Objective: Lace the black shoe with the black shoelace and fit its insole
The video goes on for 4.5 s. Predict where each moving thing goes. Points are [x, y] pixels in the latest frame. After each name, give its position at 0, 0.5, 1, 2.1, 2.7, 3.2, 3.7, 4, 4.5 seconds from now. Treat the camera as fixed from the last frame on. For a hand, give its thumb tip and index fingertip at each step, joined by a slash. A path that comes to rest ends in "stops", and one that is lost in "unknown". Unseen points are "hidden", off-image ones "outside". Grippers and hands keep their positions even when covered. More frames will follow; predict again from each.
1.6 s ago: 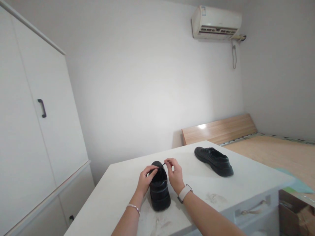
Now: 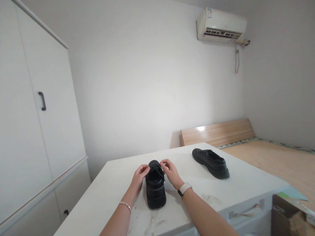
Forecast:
left hand: [151, 168]/[150, 168] [149, 166]/[149, 168] [150, 167]/[149, 170] [142, 164]/[142, 161] [141, 164]/[144, 165] [151, 168]/[151, 168] [151, 168]/[151, 170] [150, 167]/[149, 170] [151, 169]/[150, 171]
right hand: [160, 163]/[159, 163] [160, 164]/[158, 165] [160, 164]/[159, 166] [166, 159]/[163, 160] [168, 158]/[163, 159] [160, 165]/[159, 166] [160, 164]/[159, 166] [160, 165]/[159, 165] [162, 163]/[161, 162]

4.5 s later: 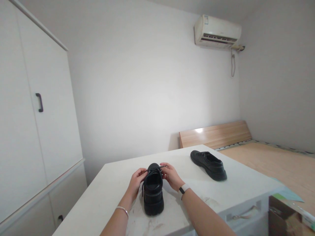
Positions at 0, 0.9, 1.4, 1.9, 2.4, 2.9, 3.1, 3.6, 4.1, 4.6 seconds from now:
black leather shoe: [154, 190] [154, 190] [154, 189] [153, 199] stops
left hand: [149, 172]/[148, 173] [133, 166]/[134, 166] [150, 172]/[151, 169] [132, 164]/[143, 170] [130, 165]/[135, 175] [147, 173]/[145, 178] [148, 175]/[146, 180] [147, 173]/[146, 175] [147, 174]/[145, 179] [141, 169]/[140, 170]
right hand: [160, 165]/[159, 165] [170, 158]/[167, 158] [167, 159]/[164, 159] [163, 162]/[159, 165] [167, 160]/[164, 163] [157, 171]/[157, 173] [156, 170]/[157, 173] [157, 169]/[156, 170] [158, 167]/[157, 166] [164, 162]/[161, 162]

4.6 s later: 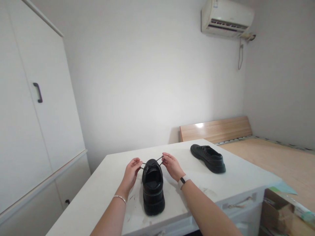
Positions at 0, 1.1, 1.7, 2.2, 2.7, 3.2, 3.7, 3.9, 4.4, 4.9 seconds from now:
left hand: [142, 160]/[141, 161] [140, 160]/[142, 161] [142, 160]/[144, 159] [144, 162]/[146, 164] [148, 165]/[148, 169] [135, 157]/[140, 160] [132, 158]/[133, 162] [129, 156]/[132, 165] [146, 164]/[147, 165] [146, 163]/[146, 163]
right hand: [164, 155]/[162, 154] [159, 163]/[159, 165] [165, 154]/[163, 157] [158, 162]/[156, 164] [158, 160]/[157, 162] [171, 150]/[167, 151] [171, 150]/[166, 156] [169, 151]/[165, 159] [170, 150]/[162, 159] [173, 149]/[170, 162]

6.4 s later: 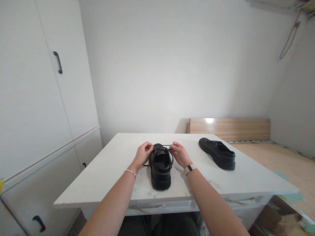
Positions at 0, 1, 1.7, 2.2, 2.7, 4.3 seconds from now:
black shoelace: [161, 146] [162, 142] [161, 146] [148, 144] [143, 146] [106, 165]
left hand: [154, 146]/[154, 147] [146, 139]/[150, 145] [146, 141]/[148, 143] [141, 136]/[143, 139] [145, 137]/[147, 143] [165, 177]/[154, 158]
right hand: [172, 143]/[170, 142] [175, 141]/[173, 141] [171, 145]/[170, 145] [170, 137]/[169, 138] [146, 151]/[145, 144] unknown

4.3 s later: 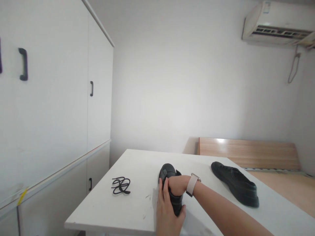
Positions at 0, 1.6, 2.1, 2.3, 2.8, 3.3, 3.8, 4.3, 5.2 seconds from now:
black leather shoe: [170, 187] [170, 186] [142, 152] [129, 153] [122, 159] [127, 160] stops
black leather shoe: [236, 184] [236, 184] [236, 184] [236, 184] [236, 184] [233, 181] [201, 185] [174, 187] [174, 189]
black shoelace: [226, 170] [226, 170] [226, 170] [226, 170] [226, 170] [226, 170] [226, 170] [172, 170] [177, 168]
left hand: [177, 206]/[165, 181] [175, 203]/[170, 191] [145, 156]/[136, 150] [131, 155]/[122, 150] [125, 162]/[117, 156] [126, 165]/[121, 156] [142, 158]/[141, 152] [171, 166]/[172, 167] [171, 173]/[174, 171]

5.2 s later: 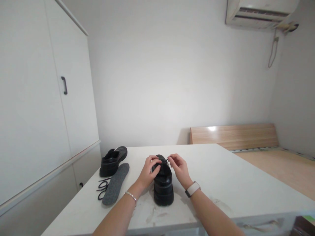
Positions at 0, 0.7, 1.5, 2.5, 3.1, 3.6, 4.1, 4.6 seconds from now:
black shoelace: [166, 161] [161, 166] [161, 164] [161, 164] stops
left hand: [160, 167]/[162, 164] [152, 158]/[152, 162] [157, 160]/[154, 162] [157, 162]/[156, 165] [156, 161]/[153, 159] [154, 160]/[151, 158] [152, 157]/[152, 161] [149, 156]/[152, 161]
right hand: [170, 158]/[169, 160] [166, 162]/[166, 164] [170, 158]/[169, 158] [167, 163]/[167, 165] [168, 159]/[167, 160] [170, 160]/[169, 158] [173, 157]/[171, 157] [180, 154]/[177, 154]

